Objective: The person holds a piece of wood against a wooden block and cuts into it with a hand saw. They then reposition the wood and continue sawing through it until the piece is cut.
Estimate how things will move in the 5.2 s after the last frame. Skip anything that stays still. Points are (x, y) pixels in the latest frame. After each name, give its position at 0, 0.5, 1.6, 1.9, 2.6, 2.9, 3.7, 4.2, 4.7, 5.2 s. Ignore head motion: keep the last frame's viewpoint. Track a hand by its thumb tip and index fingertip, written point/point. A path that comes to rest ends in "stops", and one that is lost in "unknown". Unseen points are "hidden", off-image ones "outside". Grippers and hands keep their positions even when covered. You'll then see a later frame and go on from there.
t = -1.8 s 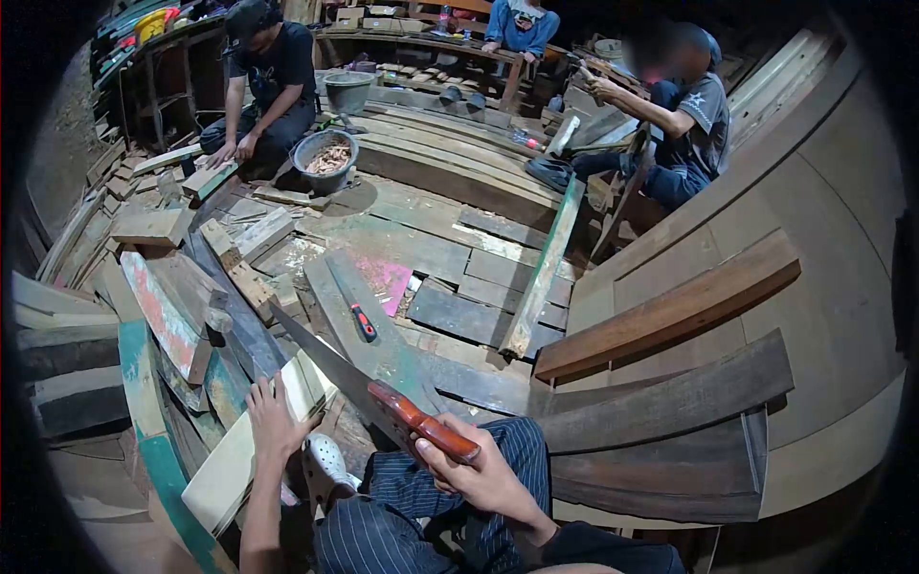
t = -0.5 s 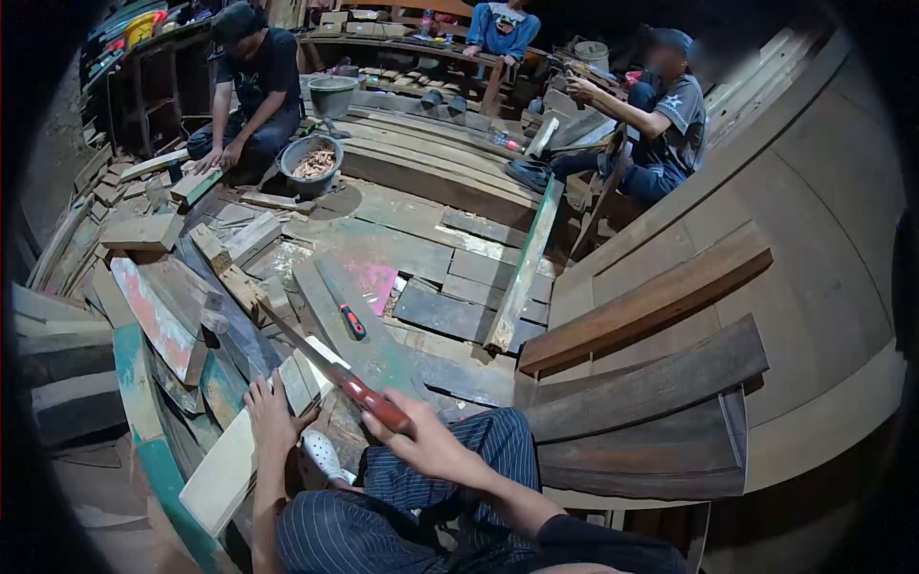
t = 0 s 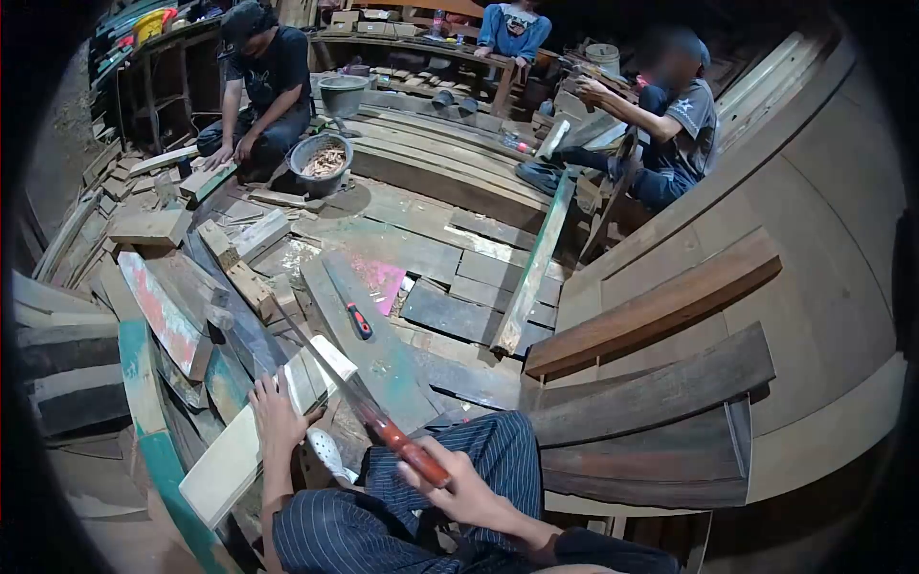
hand saw with red-brown handle: (356, 397) (344, 380) (352, 404) (395, 461) (368, 401) (370, 418) (361, 397) (408, 423) (427, 426) (384, 415)
right hand: (404, 472)/(405, 450) (366, 436)/(374, 426) (387, 461)/(394, 455) (445, 530)/(449, 516) (407, 444)/(404, 441) (417, 477)/(417, 468) (404, 446)/(400, 436) (494, 457)/(485, 453) (518, 470)/(509, 464) (440, 470)/(440, 458)

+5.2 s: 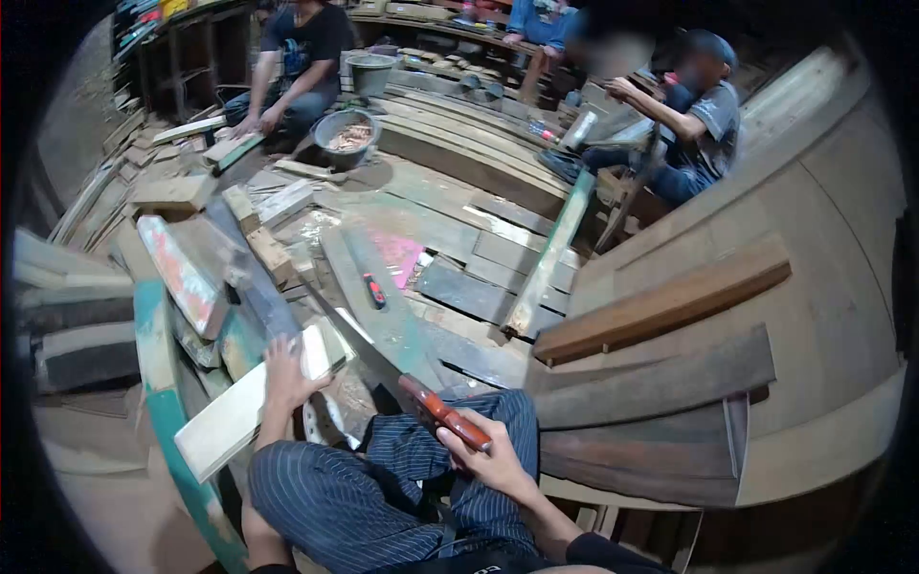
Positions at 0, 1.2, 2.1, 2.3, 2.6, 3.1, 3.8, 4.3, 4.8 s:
right hand: (439, 434)/(441, 423) (430, 413)/(435, 419) (433, 413)/(438, 419) (433, 413)/(439, 417) (433, 413)/(440, 419) (433, 412)/(440, 419) (433, 412)/(439, 419) (432, 413)/(439, 419) (422, 437)/(428, 434)

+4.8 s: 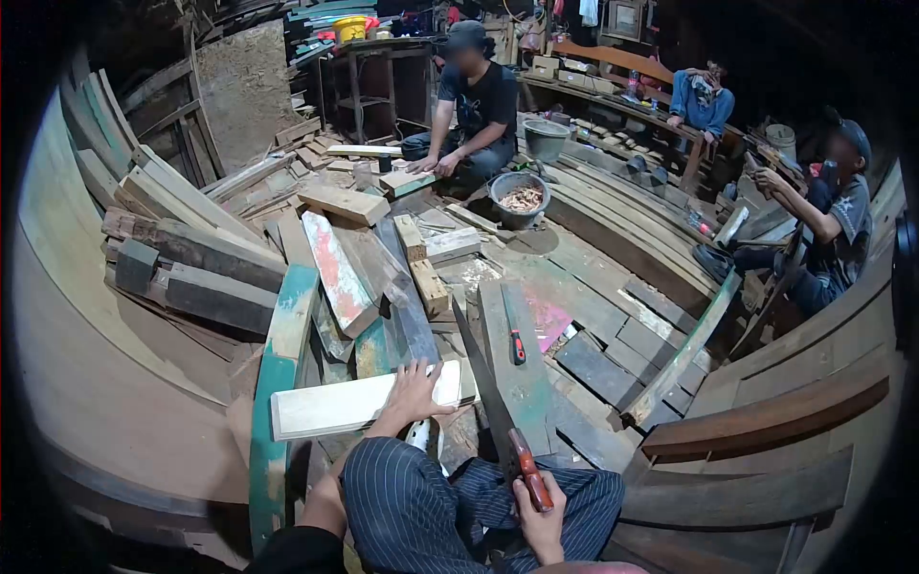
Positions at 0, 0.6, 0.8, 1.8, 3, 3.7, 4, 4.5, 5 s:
hand saw with red-brown handle: (500, 413) (518, 448) (518, 448) (510, 440) (495, 393) (502, 411) (502, 424) (498, 395) (518, 465)
right hand: (516, 483)/(521, 482) (547, 522)/(554, 520) (549, 521)/(556, 522) (546, 512)/(544, 509) (516, 445)/(517, 450) (524, 465)/(523, 470) (526, 484)/(525, 489) (514, 443)/(514, 444) (545, 535)/(545, 539)

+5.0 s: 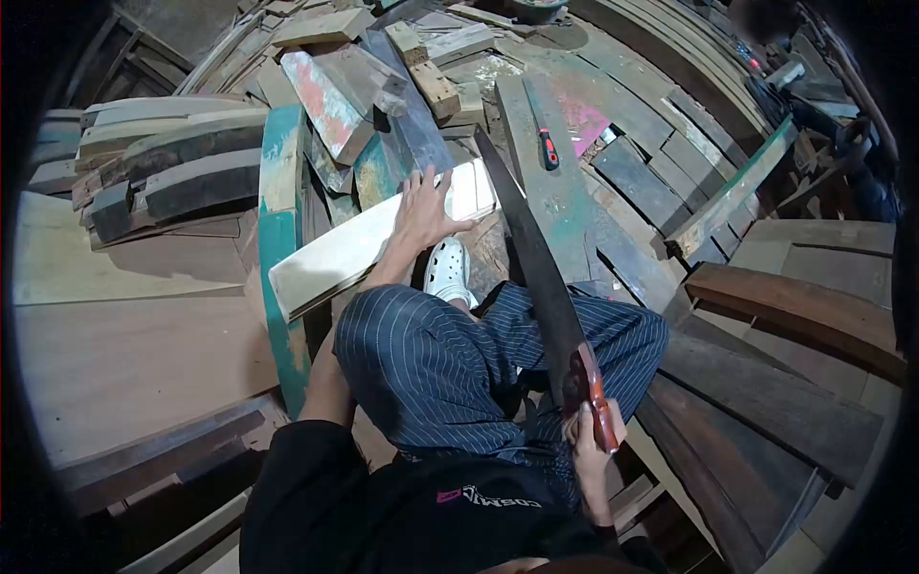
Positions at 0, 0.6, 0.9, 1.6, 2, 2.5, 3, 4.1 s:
hand saw with red-brown handle: (554, 304) (543, 262) (552, 287) (546, 258) (540, 257) (529, 215) (555, 290) (546, 255)
left hand: (469, 226)/(445, 171) (469, 230)/(450, 173) (470, 238)/(458, 178) (472, 238)/(455, 178) (476, 238)/(456, 179) (474, 244)/(461, 182) (473, 241)/(460, 180) (472, 232)/(459, 175)
right hand: (582, 400)/(583, 403) (571, 344)/(572, 345) (576, 367)/(577, 369) (576, 348)/(578, 353) (569, 343)/(570, 351) (553, 276)/(553, 287) (592, 382)/(593, 391) (573, 328)/(574, 328)

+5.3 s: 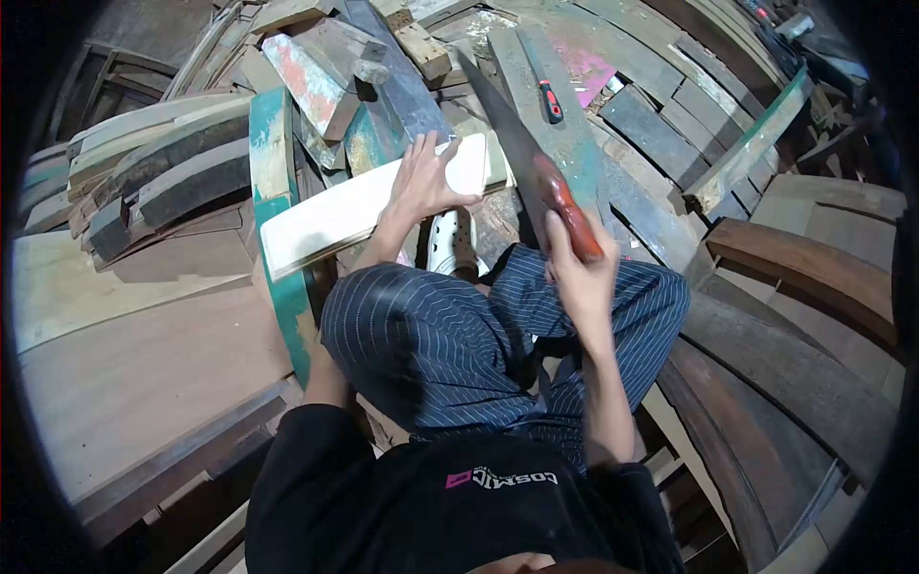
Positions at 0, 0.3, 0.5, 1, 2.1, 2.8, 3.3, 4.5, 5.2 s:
hand saw with red-brown handle: (531, 165) (583, 252) (527, 161) (569, 225) (553, 226) (560, 211) (548, 209) (562, 238) (525, 225)
pale wooden plank: (382, 198) (382, 197) (379, 200) (379, 200) (370, 204) (368, 209) (366, 212) (385, 206) (364, 214)
left hand: (471, 201)/(455, 139) (471, 201)/(453, 138) (472, 204)/(458, 142) (471, 202)/(456, 143) (454, 203)/(459, 149) (450, 201)/(450, 147) (449, 200)/(452, 146) (469, 212)/(472, 153) (444, 215)/(454, 157)
right hand: (554, 220)/(553, 225) (636, 344)/(633, 342) (545, 216)/(546, 219) (611, 332)/(650, 302) (591, 332)/(609, 311) (622, 290)/(633, 271) (599, 284)/(614, 268) (593, 324)/(608, 305) (555, 326)/(582, 303)

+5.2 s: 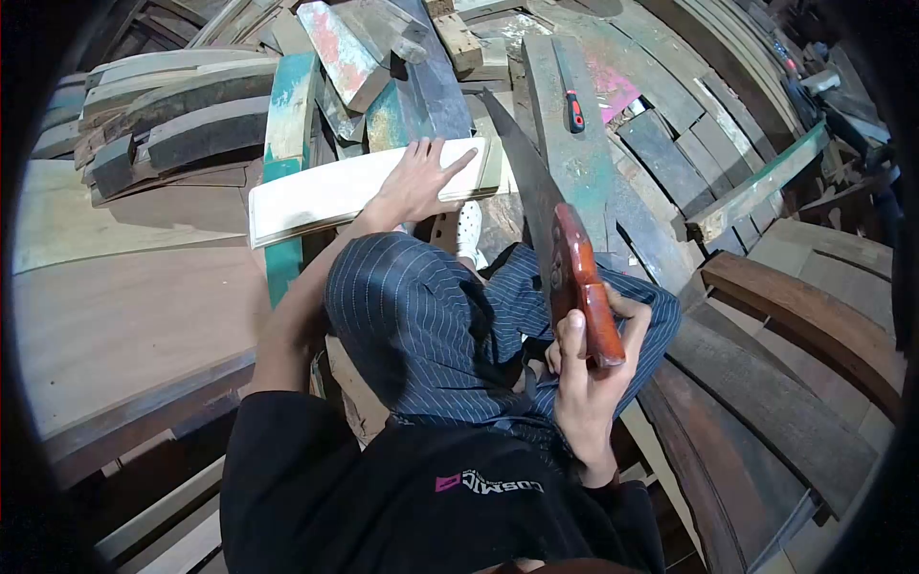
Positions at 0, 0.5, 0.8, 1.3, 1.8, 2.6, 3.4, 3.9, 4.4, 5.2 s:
hand saw with red-brown handle: (547, 215) (577, 213) (574, 241) (576, 223) (566, 244) (561, 268) (558, 266) (548, 239) (545, 166) (551, 256)
pale wooden plank: (378, 187) (385, 188) (391, 185) (396, 186) (399, 183) (411, 172) (416, 171) (407, 173) (398, 173) (399, 172)
left hand: (456, 201)/(477, 146) (461, 195)/(475, 141) (463, 194)/(478, 142) (470, 188)/(473, 135) (468, 191)/(473, 135) (477, 189)/(496, 139) (477, 188)/(498, 140) stops
right hand: (563, 317)/(590, 300) (629, 289)/(640, 282) (606, 352)/(634, 325) (593, 347)/(620, 325) (575, 374)/(611, 353) (568, 393)/(598, 376) (558, 380)/(586, 365) (544, 345)/(572, 329) (544, 246)/(568, 228) (549, 364)/(566, 350)

